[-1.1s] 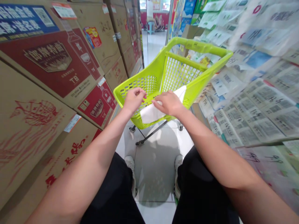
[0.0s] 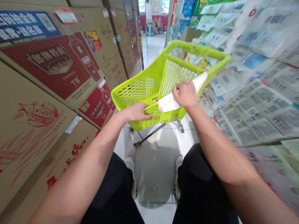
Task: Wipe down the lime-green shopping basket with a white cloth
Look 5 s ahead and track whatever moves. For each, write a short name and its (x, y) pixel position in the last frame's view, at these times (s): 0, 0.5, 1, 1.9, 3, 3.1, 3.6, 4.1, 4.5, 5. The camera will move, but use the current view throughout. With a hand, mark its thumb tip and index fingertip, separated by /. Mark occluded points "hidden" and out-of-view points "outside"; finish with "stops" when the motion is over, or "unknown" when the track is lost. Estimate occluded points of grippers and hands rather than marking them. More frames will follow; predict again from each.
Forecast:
lime-green shopping cart: (166, 84) (166, 85) (169, 86) (170, 87) (174, 86) (173, 86) (172, 85) (172, 84) (171, 84) (169, 83)
white cloth: (182, 93) (186, 92) (188, 94) (182, 100) (190, 98) (181, 99) (177, 99) (193, 91) (194, 91) (187, 92)
left hand: (152, 117)/(150, 115) (143, 116)/(140, 115) (147, 117)/(149, 116) (144, 115)/(143, 113) (144, 109)/(143, 106) (144, 109)/(142, 106) (144, 108)/(142, 105) stops
right hand: (170, 88)/(171, 94) (171, 87)/(172, 93) (172, 86)/(174, 93) (157, 98)/(166, 103) (172, 91)/(175, 95) (166, 95)/(171, 98) (166, 97)/(169, 97) (179, 87)/(180, 87) (185, 83)/(185, 82) (178, 88)/(185, 76)

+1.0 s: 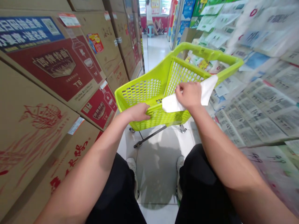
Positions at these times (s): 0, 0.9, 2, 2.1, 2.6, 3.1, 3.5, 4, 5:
lime-green shopping cart: (170, 86) (172, 87) (176, 87) (175, 87) (173, 85) (173, 84) (173, 84) (171, 84) (168, 81)
white cloth: (189, 95) (183, 100) (192, 98) (183, 100) (178, 100) (194, 91) (196, 91) (189, 92) (190, 81)
left hand: (149, 117)/(151, 117) (145, 116)/(145, 114) (146, 110)/(144, 107) (146, 110)/(144, 107) (146, 109)/(144, 106) (147, 108)/(145, 104) (146, 107)/(143, 104) (146, 107)/(144, 104) (148, 105)/(145, 102)
right hand: (174, 87)/(176, 93) (158, 98)/(168, 103) (174, 91)/(176, 95) (168, 96)/(172, 99) (167, 97)/(171, 98) (181, 88)/(181, 88) (186, 83)/(187, 82) (180, 89)/(186, 76) (187, 88)/(199, 77)

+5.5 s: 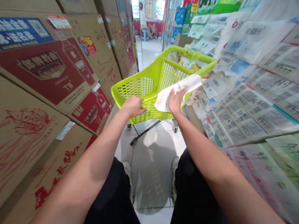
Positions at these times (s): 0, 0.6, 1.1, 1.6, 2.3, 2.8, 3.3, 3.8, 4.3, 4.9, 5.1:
lime-green shopping cart: (159, 85) (160, 86) (159, 84) (161, 84) (164, 83) (166, 83) (165, 84) (161, 85) (155, 86) (157, 86) (158, 86)
white cloth: (177, 91) (176, 91) (167, 94) (156, 105) (157, 107) (169, 107) (176, 106) (176, 114) (162, 118) stops
left hand: (143, 108)/(141, 105) (152, 108)/(150, 104) (159, 98)/(159, 96) (147, 101)/(145, 99) unknown
right hand: (172, 89)/(182, 89) (171, 92)/(180, 87) (169, 88)/(168, 82) (162, 95)/(163, 89) (141, 115)/(143, 110) (155, 115)/(159, 113) (168, 112)/(171, 113) (149, 117)/(151, 116) (149, 122)/(156, 119) (150, 120)/(160, 120) (148, 120)/(157, 119)

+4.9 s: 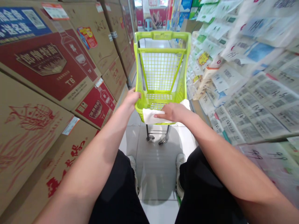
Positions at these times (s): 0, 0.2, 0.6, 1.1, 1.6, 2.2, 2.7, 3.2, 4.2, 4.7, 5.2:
lime-green shopping cart: (160, 79) (162, 79) (161, 80) (162, 78) (161, 77) (166, 79) hidden hidden (169, 88) (165, 86) (158, 85)
white cloth: (164, 114) (165, 114) (155, 116) (160, 116) (153, 111) (162, 117) (178, 112) (184, 102) (185, 106) (188, 103) (186, 100)
left hand: (142, 96)/(142, 89) (144, 96)/(145, 89) (140, 97)/(142, 89) (146, 98)/(145, 91) (136, 93)/(139, 84) (150, 100)/(146, 90) unknown
right hand: (153, 116)/(164, 116) (150, 115)/(160, 115) (143, 117)/(149, 115) (143, 115)/(147, 114) (150, 112)/(153, 110) (151, 116)/(153, 115) (170, 107)/(176, 109) (174, 85)/(170, 82) (165, 98)/(171, 100) (173, 88)/(178, 99) (175, 86)/(177, 95)

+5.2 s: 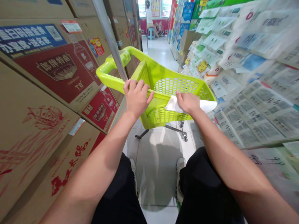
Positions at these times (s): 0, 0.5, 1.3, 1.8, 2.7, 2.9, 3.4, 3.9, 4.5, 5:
white cloth: (186, 105) (184, 106) (172, 104) (182, 105) (192, 103) (174, 102) (181, 104) (169, 101) (175, 102) (183, 103)
left hand: (154, 92)/(151, 90) (148, 93)/(147, 88) (148, 93)/(145, 78) (150, 95)/(154, 82) (147, 93)/(151, 87) (149, 93)/(154, 88) (147, 94)/(151, 89) (150, 94)/(154, 89) (151, 95)/(155, 86) (158, 98)/(154, 85)
right hand: (176, 92)/(177, 100) (173, 92)/(177, 100) (161, 96)/(163, 98) (169, 96)/(170, 99) (187, 94)/(187, 99) (163, 94)/(163, 94) (182, 92)/(184, 96) (169, 93)/(172, 98) (175, 93)/(177, 98) (184, 87)/(186, 97)

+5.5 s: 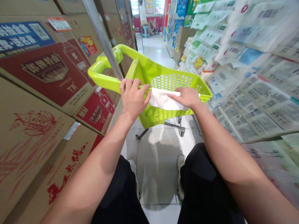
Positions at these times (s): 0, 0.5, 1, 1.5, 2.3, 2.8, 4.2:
lime-green shopping cart: (155, 88) (157, 88) (154, 87) (158, 88) stops
white cloth: (170, 100) (171, 98) (181, 101) (170, 99) (180, 98) (176, 99) (175, 100)
left hand: (151, 92)/(150, 87) (153, 91)/(153, 84) (146, 92)/(151, 86) (152, 94)/(154, 86) (147, 95)/(154, 83) (154, 96)/(158, 84) (157, 99)/(158, 87)
right hand: (167, 95)/(174, 95) (153, 91)/(158, 92) (170, 98)/(180, 97) (157, 96)/(166, 96) (166, 98)/(170, 95) (165, 97)/(167, 94) (171, 88)/(172, 95)

